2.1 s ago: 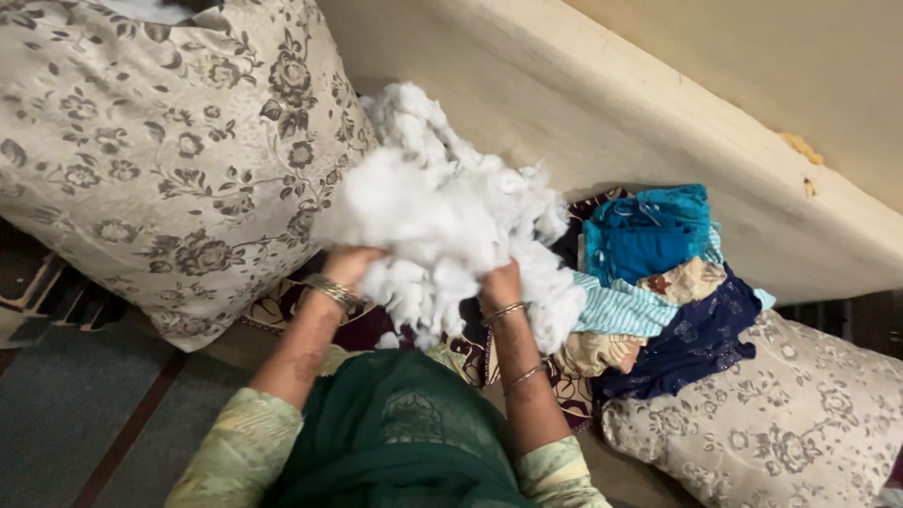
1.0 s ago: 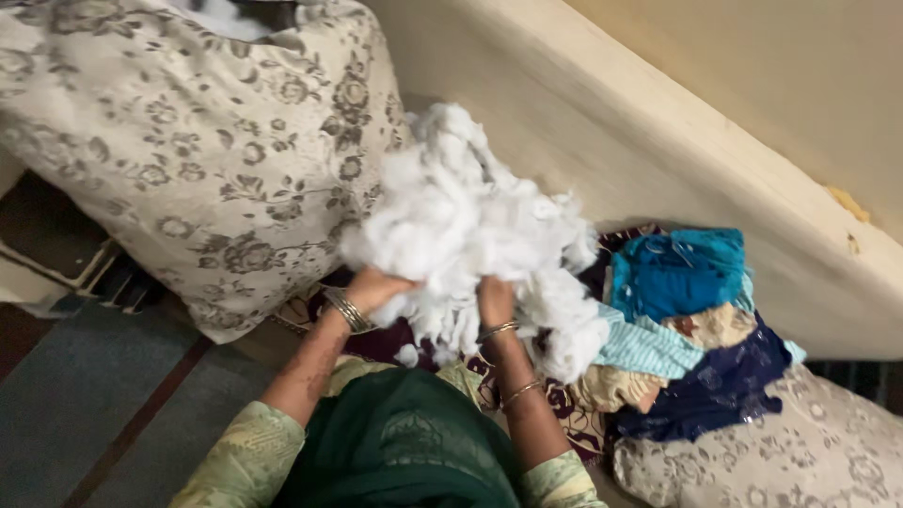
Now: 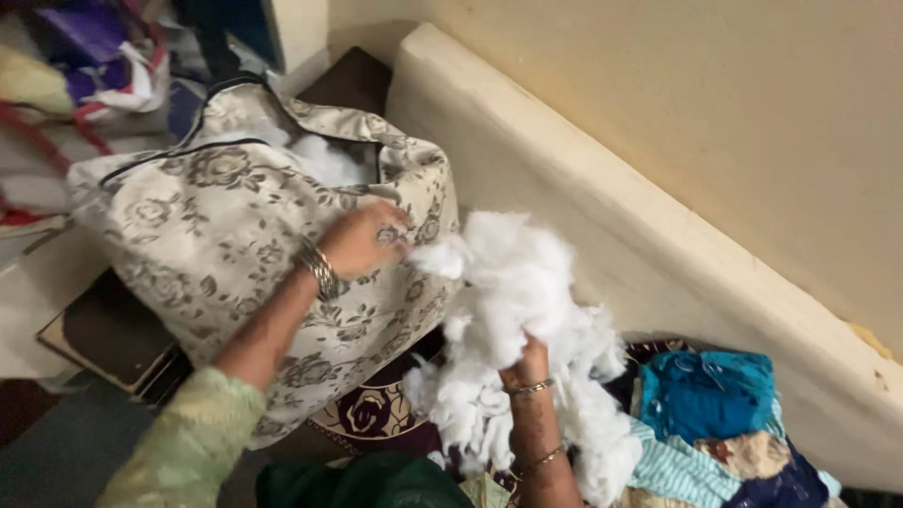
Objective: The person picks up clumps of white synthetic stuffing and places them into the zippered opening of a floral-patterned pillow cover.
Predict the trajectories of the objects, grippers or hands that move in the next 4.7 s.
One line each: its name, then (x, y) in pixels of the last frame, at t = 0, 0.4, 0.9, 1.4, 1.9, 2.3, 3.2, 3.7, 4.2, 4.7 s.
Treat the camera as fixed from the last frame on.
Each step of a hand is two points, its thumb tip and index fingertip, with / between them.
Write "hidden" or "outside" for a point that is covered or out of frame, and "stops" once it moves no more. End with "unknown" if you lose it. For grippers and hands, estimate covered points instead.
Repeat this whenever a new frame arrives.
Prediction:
floral zippered pillow cover: (268, 254) (267, 254) (337, 320) (363, 335) (349, 321) (314, 295) (279, 244) stops
clump of white stuffing: (511, 279) (549, 262) (383, 259) (419, 293) (403, 282) (386, 256) hidden hidden hidden hidden
clump of white stuffing: hidden hidden hidden hidden hidden hidden (478, 399) (467, 410) (495, 409) (485, 363)
left hand: (408, 258)/(402, 227) (400, 271)/(353, 269) (432, 360)/(422, 347) (404, 327)/(384, 274) (399, 316)/(371, 287) (362, 262)/(338, 241) (465, 414)/(455, 377) (463, 404)/(457, 392) (486, 399)/(489, 391) (465, 364)/(469, 348)
right hand: (524, 319)/(508, 307) (553, 312)/(535, 293) (414, 310)/(414, 301) (462, 333)/(470, 328) (427, 327)/(431, 302) (520, 325)/(517, 305) (486, 426)/(519, 431) (483, 409)/(487, 406) (526, 404)/(537, 405) (490, 386)/(514, 373)

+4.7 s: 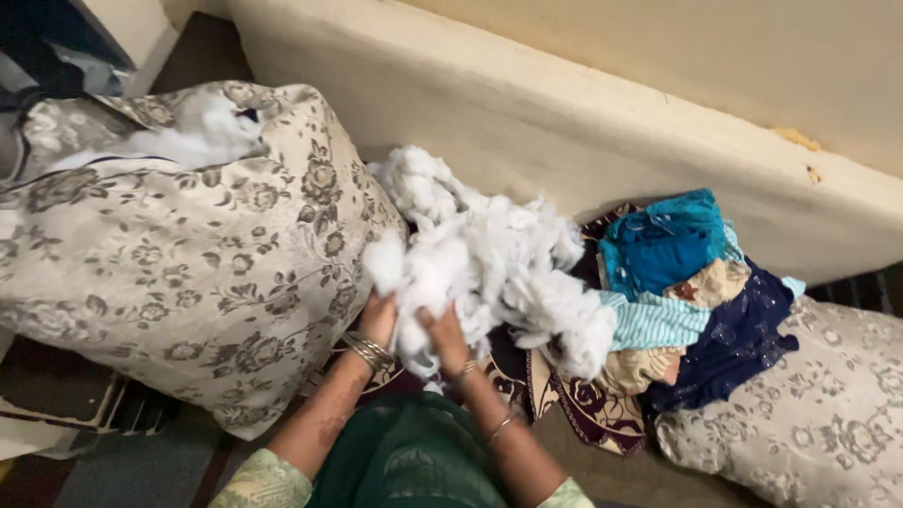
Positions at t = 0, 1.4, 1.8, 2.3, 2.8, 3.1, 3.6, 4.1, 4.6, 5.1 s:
clump of white stuffing: (420, 282) (432, 285) (433, 273) (418, 283) (413, 279) (406, 284) (404, 284) (402, 289) stops
left hand: (400, 289)/(403, 274) (422, 312)/(413, 295) (406, 306)/(405, 302) (391, 307)/(383, 301) (389, 302)/(375, 287) (379, 296)/(372, 284) (402, 299)/(402, 290) (399, 301)/(385, 283) (402, 305)/(393, 290) (389, 282)/(388, 278)
right hand: (428, 301)/(453, 282) (475, 265)/(491, 253) (498, 273)/(509, 261) (483, 274)/(492, 269) (463, 296)/(463, 279) (450, 289)/(449, 275) (418, 320)/(431, 291) (468, 292)/(469, 281) (432, 306)/(430, 304) (458, 286)/(462, 277)

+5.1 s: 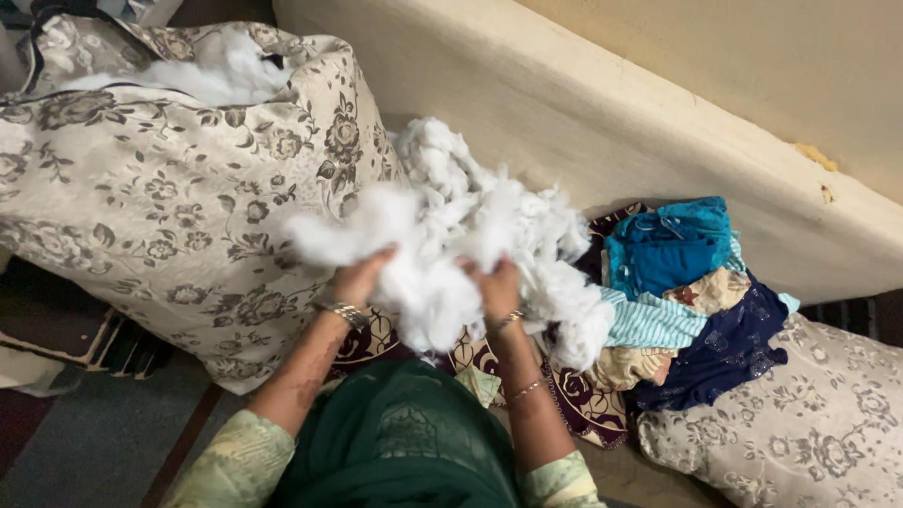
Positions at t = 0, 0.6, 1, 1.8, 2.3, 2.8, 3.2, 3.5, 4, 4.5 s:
clump of white stuffing: (406, 261) (428, 266) (423, 266) (419, 266) (395, 268) (392, 261) (423, 261) (427, 275) (410, 281) (408, 273)
left hand: (399, 250)/(396, 246) (417, 265)/(416, 260) (393, 258)/(398, 253) (401, 265)/(403, 253) (402, 257)/(403, 261) (415, 273)/(409, 250) (401, 273)/(404, 253) (409, 286)/(416, 262) (410, 275)/(405, 243) (399, 260)/(400, 239)
right hand: (466, 262)/(471, 254) (484, 256)/(478, 253) (494, 257)/(488, 260) (479, 248)/(476, 253) (439, 300)/(442, 299) (424, 279)/(435, 246) (460, 270)/(459, 232) (445, 259)/(442, 241) (416, 259)/(417, 239) (428, 254)/(423, 239)

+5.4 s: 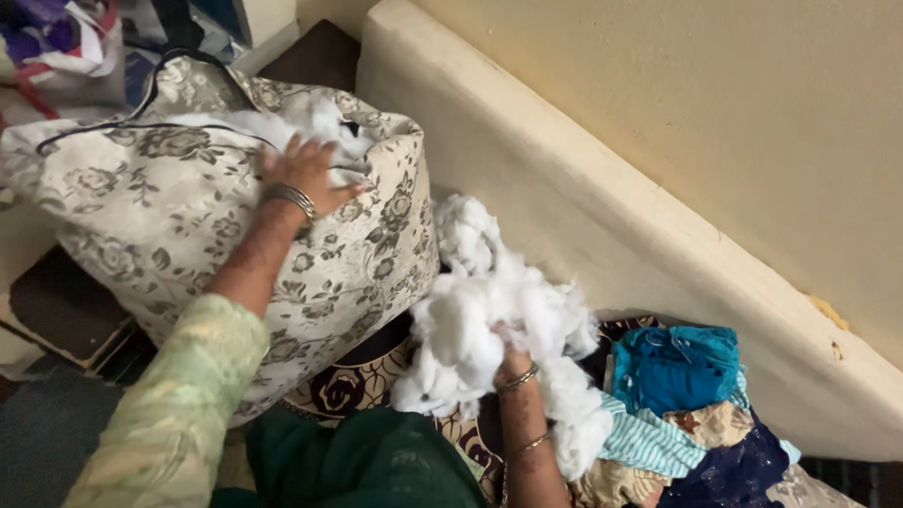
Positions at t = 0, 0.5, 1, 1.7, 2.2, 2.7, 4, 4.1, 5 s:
floral zippered pillow cover: (240, 233) (284, 280) (360, 342) (360, 345) (374, 342) (363, 347) (353, 333) stops
clump of white stuffing: (466, 327) (479, 251) (410, 277) (416, 307) (417, 285) (419, 291) (410, 286) (413, 296) (419, 293)
left hand: (368, 193)/(341, 160) (416, 369)/(396, 345) (378, 296)/(366, 288) (427, 221)/(411, 228) (419, 301)/(398, 260) (390, 295)/(376, 277) (395, 292)/(397, 270) (395, 288)/(392, 262) (430, 296)/(413, 271)
right hand: (492, 310)/(479, 299) (452, 275)/(457, 252) (417, 289)/(439, 266) (362, 350)/(340, 329) (421, 292)/(428, 286) (464, 350)/(470, 326) (464, 313)/(455, 306) (468, 334)/(465, 319) (543, 363)/(540, 363)

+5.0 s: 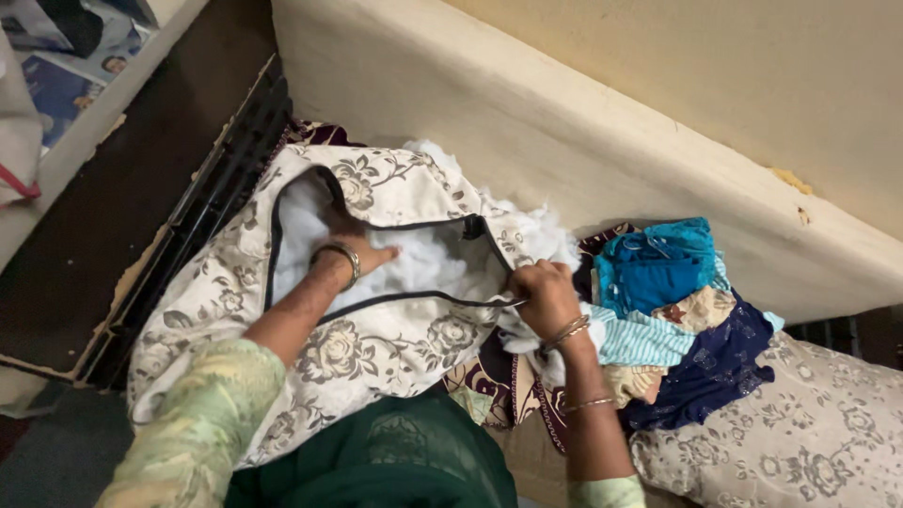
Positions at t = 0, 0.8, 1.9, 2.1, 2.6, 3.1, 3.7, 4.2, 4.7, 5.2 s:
floral zippered pillow cover: (332, 303) (332, 305) (220, 203) (203, 173) (202, 207) stops
clump of white stuffing: hidden hidden (543, 293) (543, 293) (551, 298) (507, 292) (473, 322) (416, 277) (443, 276) (401, 289)
left hand: (399, 257)/(378, 237) (433, 312)/(434, 302) (269, 139)/(251, 95) (326, 174)/(320, 121) (388, 323)/(374, 290) (446, 307)/(414, 275) (451, 284)/(454, 291) (406, 274)/(405, 267) (380, 260)/(383, 258) (399, 279)/(404, 270)
right hand: (519, 297)/(515, 298) (472, 314)/(437, 283) (394, 236)/(390, 205) (413, 260)/(407, 252) (531, 334)/(557, 327) (504, 326)/(521, 324) (474, 322)/(481, 318) (455, 298)/(467, 282) (534, 287)/(547, 287) (465, 301)/(466, 280)

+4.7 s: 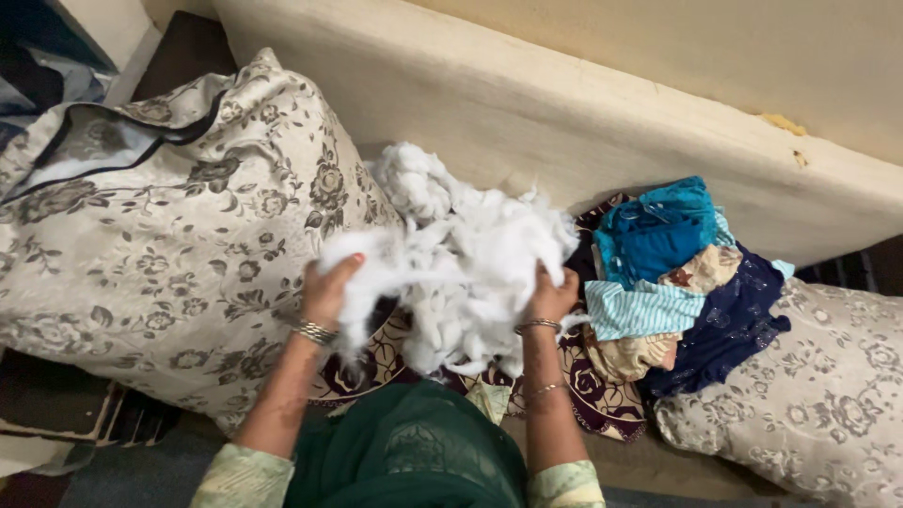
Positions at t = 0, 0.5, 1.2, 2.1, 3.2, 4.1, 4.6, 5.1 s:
clump of white stuffing: (437, 268) (397, 288) (398, 281) (390, 291) (371, 267) (391, 286) (415, 304) (416, 311)
left hand: (372, 262)/(375, 260) (395, 278)/(400, 268) (410, 288)/(405, 271) (382, 287)/(399, 285) (374, 272)/(381, 266) (393, 298)/(402, 294) (403, 327)/(408, 330) (401, 326)/(408, 328)
right hand: (532, 263)/(545, 261) (464, 288)/(462, 268) (440, 280)/(443, 266) (436, 286)/(431, 275) (453, 273)/(463, 265) (470, 261)/(467, 256) (483, 250)/(488, 248) (474, 253)/(478, 241)

